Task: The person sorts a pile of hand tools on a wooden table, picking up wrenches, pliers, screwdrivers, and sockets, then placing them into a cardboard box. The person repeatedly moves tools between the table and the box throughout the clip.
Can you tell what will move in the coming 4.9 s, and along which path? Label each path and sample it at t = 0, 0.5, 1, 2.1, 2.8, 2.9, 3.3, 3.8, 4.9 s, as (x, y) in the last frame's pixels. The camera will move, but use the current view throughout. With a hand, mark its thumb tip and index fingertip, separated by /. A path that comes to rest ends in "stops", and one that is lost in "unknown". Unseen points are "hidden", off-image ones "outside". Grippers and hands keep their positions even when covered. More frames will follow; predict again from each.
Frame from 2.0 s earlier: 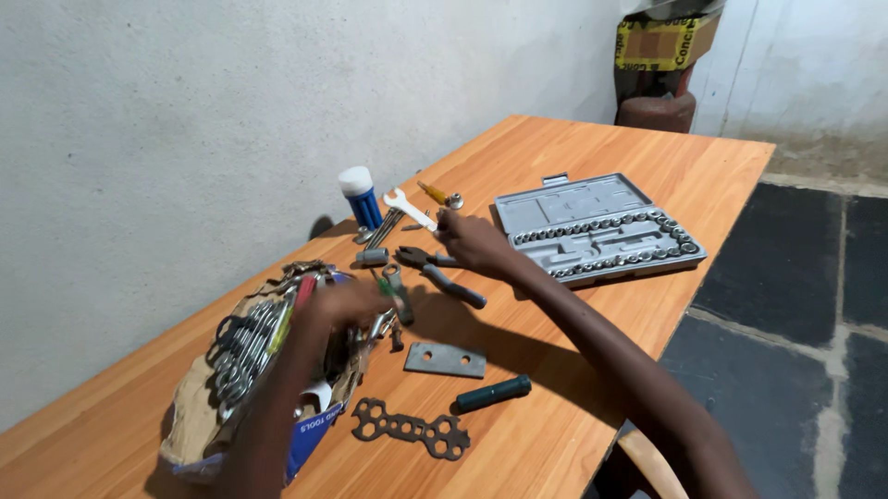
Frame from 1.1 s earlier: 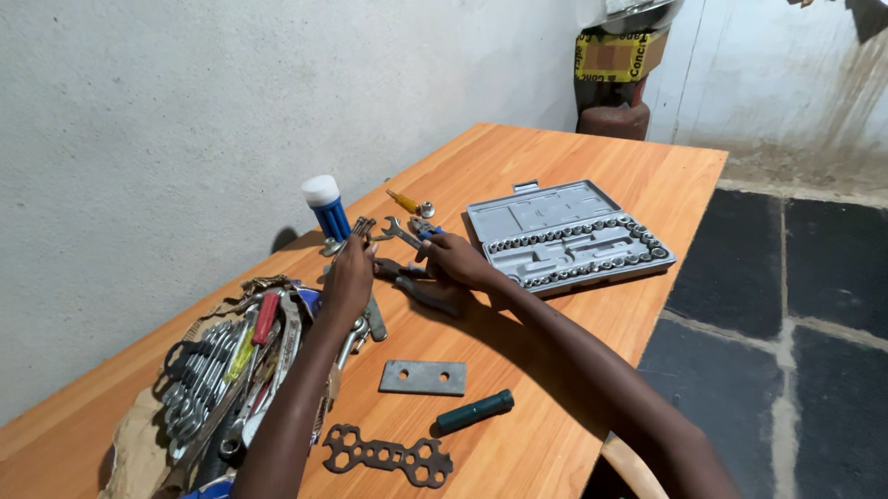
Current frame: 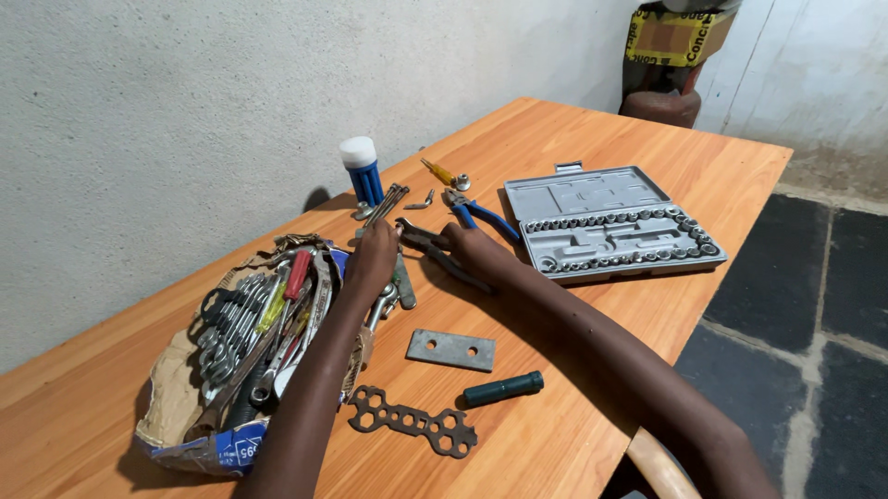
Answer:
small silver open-end wrench: (423, 238) (424, 239) (416, 255) (366, 246) hidden hidden hidden hidden hidden
small metal bolt: hidden hidden (358, 210) (196, 204) (195, 240) (195, 239) (209, 240) (220, 242) (230, 257)
left hand: (398, 230)/(388, 235) (391, 229)/(384, 234) (358, 217)/(354, 221) (189, 211)/(194, 218) (193, 245)/(198, 249) (194, 243)/(198, 247) (210, 244)/(204, 245) (219, 247)/(212, 247) (229, 257)/(221, 259)
right hand: (447, 248)/(450, 245) (437, 251)/(450, 232) (438, 263)/(439, 248) (365, 251)/(369, 236) (274, 283)/(257, 270) (267, 285)/(253, 270) (262, 288)/(256, 271) (290, 279)/(256, 265) (267, 294)/(252, 276)

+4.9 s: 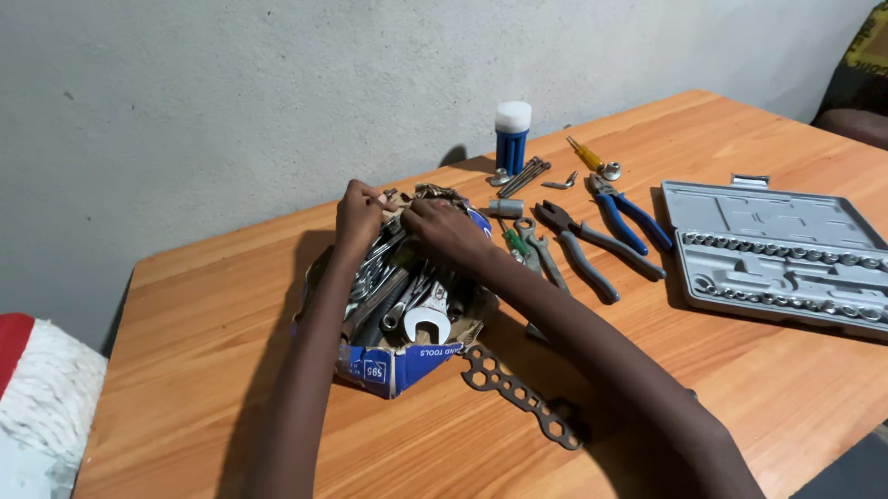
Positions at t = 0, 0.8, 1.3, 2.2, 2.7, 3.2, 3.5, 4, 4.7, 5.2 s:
larger silver open-end wrench: hidden (482, 203) (489, 224) (493, 224) (512, 202) (507, 232) (523, 216) (503, 231) stops
small metal bolt: (387, 197) (411, 183) (441, 202) (444, 195) (448, 188) (490, 205) (503, 219) hidden hidden hidden
left hand: (383, 197)/(376, 196) (406, 189)/(400, 185) (441, 202)/(434, 194) (432, 198)/(429, 193) (440, 186)/(445, 190) (478, 201)/(489, 214) (499, 213)/(500, 224) (482, 218)/(482, 232) stops
right hand: (413, 240)/(405, 220) (508, 214)/(522, 242) (511, 239)/(530, 257) (516, 236)/(515, 259) (526, 228)/(506, 231) (514, 230)/(506, 224) (519, 220)/(520, 226) outside (595, 198)/(603, 185) (617, 270)/(594, 240)

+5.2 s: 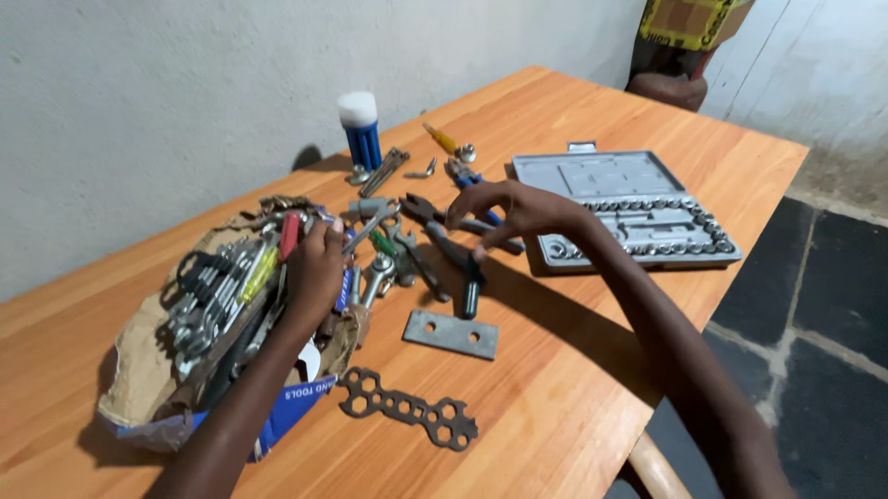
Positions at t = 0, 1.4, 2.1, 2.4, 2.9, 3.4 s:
larger silver open-end wrench: (364, 231) (366, 231) (399, 246) (402, 240) (407, 251) (413, 229)
dark green flashlight: (472, 294) (437, 242) hidden hidden hidden hidden
left hand: (339, 220)/(344, 233) (341, 222)/(346, 237) (372, 230)/(369, 238) (371, 228)/(368, 234) stops
right hand: (475, 254)/(450, 229) (445, 223)/(448, 196) (426, 259)/(413, 203) (417, 243)/(413, 221) (406, 261)/(394, 250) (421, 237)/(429, 249)

